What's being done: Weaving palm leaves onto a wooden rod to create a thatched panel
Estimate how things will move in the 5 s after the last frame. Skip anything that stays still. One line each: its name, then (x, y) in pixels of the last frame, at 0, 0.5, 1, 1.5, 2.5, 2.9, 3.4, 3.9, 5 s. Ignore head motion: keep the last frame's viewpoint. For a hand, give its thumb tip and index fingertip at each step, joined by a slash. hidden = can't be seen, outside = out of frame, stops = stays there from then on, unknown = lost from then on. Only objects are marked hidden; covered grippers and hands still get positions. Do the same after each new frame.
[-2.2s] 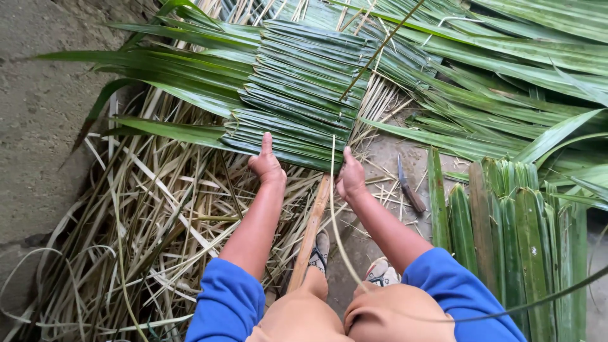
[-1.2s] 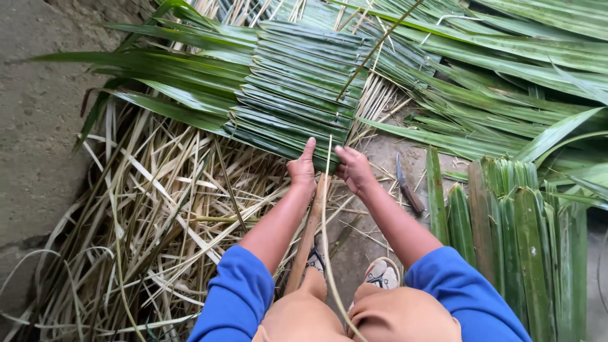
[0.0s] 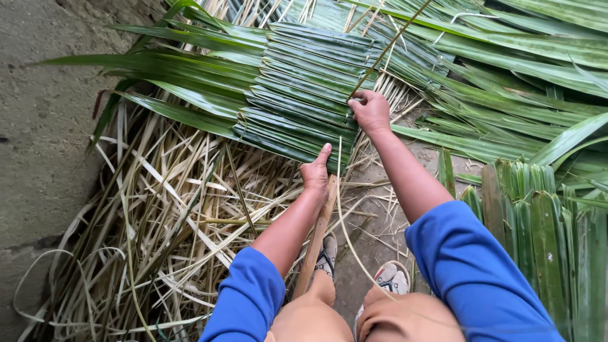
long green palm leaf: (280, 139) (281, 141) (279, 149) (295, 172) (326, 195) (350, 245) (321, 219) (308, 178) (370, 230)
long green palm leaf: (266, 146) (266, 148) (263, 155) (260, 170) (288, 192) (513, 311) (321, 269) (279, 205) (318, 221)
long thin stitching strip: (351, 247) (329, 252) stops
left hand: (329, 144)/(319, 148) (330, 145)/(322, 152) (328, 158)/(321, 167) (315, 195)/(288, 185) (344, 219)/(339, 203) (350, 258)/(363, 238) (322, 212)/(322, 232) (283, 207)/(281, 211) (291, 188)/(282, 179)
right hand: (351, 104)/(352, 97) (356, 122)/(359, 119) (341, 166)/(343, 169) (350, 200)/(350, 201) (396, 236)/(408, 225) (485, 226)/(493, 222) (366, 267)/(362, 260) (330, 222)/(333, 191) (389, 238)/(401, 234)

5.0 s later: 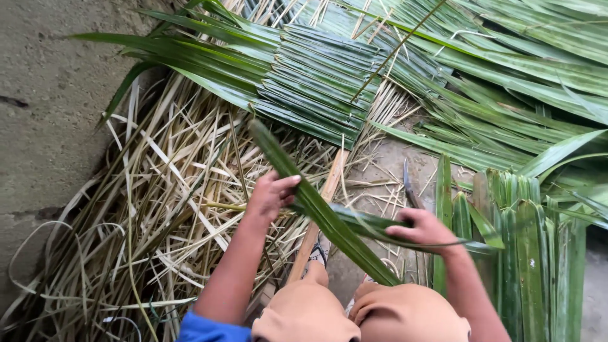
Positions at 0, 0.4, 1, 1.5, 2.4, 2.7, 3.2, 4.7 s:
long green palm leaf: (371, 226) (337, 195) (319, 191) (314, 186) (335, 157) (334, 157) (335, 158) (334, 164)
long green palm leaf: (321, 214) (310, 210) (311, 207) (308, 200) (326, 169) (327, 168) (328, 169) (320, 169)
left hand: (298, 180)/(289, 171) (283, 181)/(278, 180) (285, 177)/(279, 177) (285, 168)/(278, 167) (293, 150)/(283, 157) (299, 148)/(290, 155) (301, 149)/(292, 155) (333, 158)/(325, 169)
right hand: (388, 235)/(400, 232) (375, 222)/(369, 212) (352, 217)/(347, 207) (340, 219)/(342, 203) (360, 172)/(358, 155) (361, 174)/(362, 157) (363, 174)/(363, 157) (345, 170)/(350, 163)

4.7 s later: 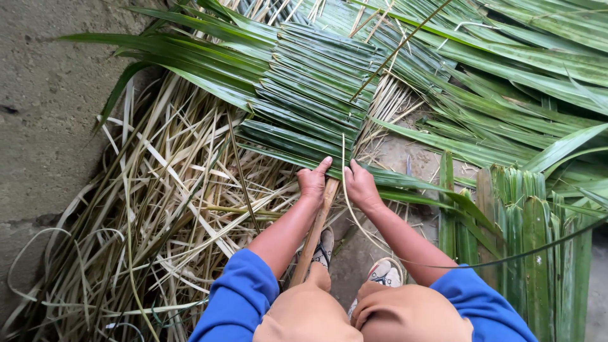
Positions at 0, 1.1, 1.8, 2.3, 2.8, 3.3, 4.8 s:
long green palm leaf: (333, 161) (289, 140) (288, 137) (285, 138) (286, 140) stops
long green palm leaf: (318, 167) (284, 153) (281, 150) (277, 151) stops
left hand: (332, 155)/(324, 166) (313, 143)/(322, 150) (302, 139)/(302, 142) (290, 142)/(279, 146) (281, 139)/(277, 143) (276, 143)/(271, 151) (273, 138)/(271, 153)
right hand: (344, 167)/(349, 160) (339, 147)/(346, 148) (345, 151)/(347, 150) (342, 152)/(345, 152) (340, 153)/(344, 155) (336, 152)/(341, 154) (346, 148)/(343, 146)

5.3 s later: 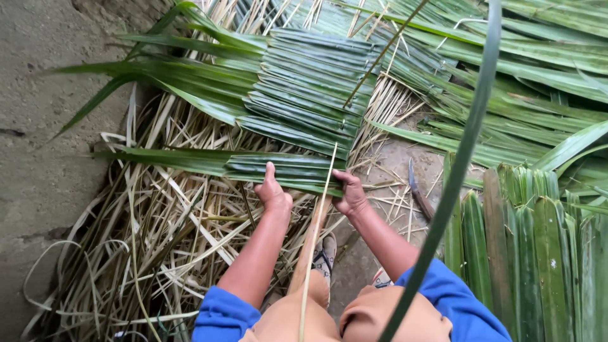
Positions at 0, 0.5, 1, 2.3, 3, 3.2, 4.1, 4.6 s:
thatched palm panel on a wooden rod: (310, 90) (310, 90) (310, 90) (299, 104) (295, 105) (296, 103) (287, 105) (292, 103)
long green palm leaf: (280, 167) (283, 167) (283, 161) (279, 145) (281, 146) (280, 144) hidden hidden
long green palm leaf: (275, 180) (277, 179) (279, 173) (273, 155) (275, 157) (274, 155) hidden hidden
long thin stitching strip: (312, 252) (312, 252) (312, 252) (312, 252) (312, 252) (312, 252) (305, 251) (297, 252)
left hand: (271, 163)/(267, 174) (271, 163)/(266, 172) (271, 157)/(268, 172) (314, 150)/(304, 158) (316, 147)/(308, 157) (315, 147)/(308, 157) (314, 148)/(309, 159) (313, 150)/(309, 162)
right hand: (335, 172)/(335, 163) (346, 175)/(348, 161) (347, 174)/(349, 170) (338, 155)/(344, 154) (339, 151)/(351, 149) (349, 113)/(353, 101) (334, 152)/(332, 150) (329, 151)/(328, 152)

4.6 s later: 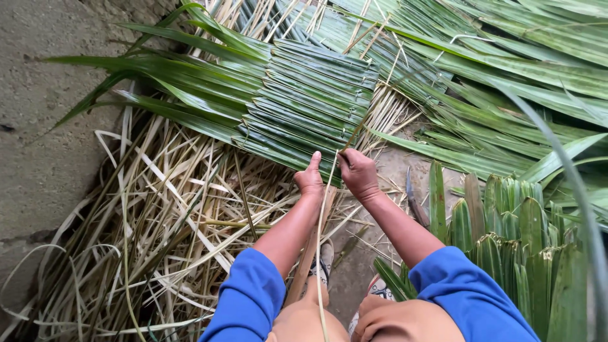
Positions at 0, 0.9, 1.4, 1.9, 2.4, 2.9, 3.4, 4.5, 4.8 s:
thatched palm panel on a wooden rod: (310, 106) (309, 108) (307, 111) (309, 107) (312, 93) (310, 90) (316, 91) stops
long thin stitching strip: (318, 252) (297, 251) (287, 253) (287, 253) (232, 193) (248, 167) (303, 230) (325, 243) (328, 244)
left hand: (319, 154)/(313, 165) (319, 149)/(313, 161) (315, 154)/(311, 166) (317, 151)/(311, 166) (317, 143)/(311, 157) (307, 147)/(307, 158) (313, 144)/(313, 157) (322, 138)/(316, 160) (321, 139)/(315, 161)
right hand: (338, 155)/(337, 156) (338, 158)/(338, 157) (333, 162)/(341, 165) (330, 162)/(338, 160) (351, 158)/(349, 152) (345, 190)/(345, 187) (345, 176)/(339, 181) (329, 178)/(330, 176) (334, 175)/(331, 175)

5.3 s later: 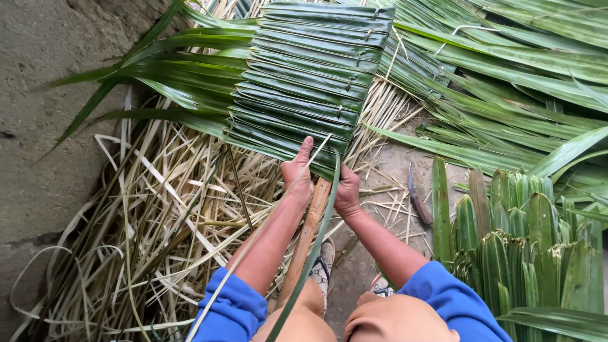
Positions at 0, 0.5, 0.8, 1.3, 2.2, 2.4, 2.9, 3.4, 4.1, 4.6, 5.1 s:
thatched palm panel on a wooden rod: (308, 85) (312, 85) (308, 86) (309, 87) (306, 84) (310, 82) (308, 82) (298, 92) (291, 102) (296, 99) (299, 94)
long thin stitching strip: (317, 242) (344, 238) (359, 242) (353, 243) (335, 241) (333, 241) (320, 241) (262, 243) (352, 200) (412, 171) (384, 170)
left hand: (313, 132)/(308, 158) (314, 134)/(312, 155) (313, 135)/(310, 157) (312, 132)/(310, 152) (310, 138)/(309, 154) (311, 137)/(310, 154) (311, 135)/(309, 154) (309, 141)/(306, 158) (307, 142)/(303, 156) (327, 156)/(321, 159) (326, 154)/(320, 158)
right hand: (321, 174)/(324, 170) (323, 174)/(325, 169) (330, 170)/(332, 162) (329, 171)/(327, 164) (330, 171)/(326, 169) (322, 176)/(324, 171) (323, 173)/(324, 168) (328, 152)/(329, 150) unknown

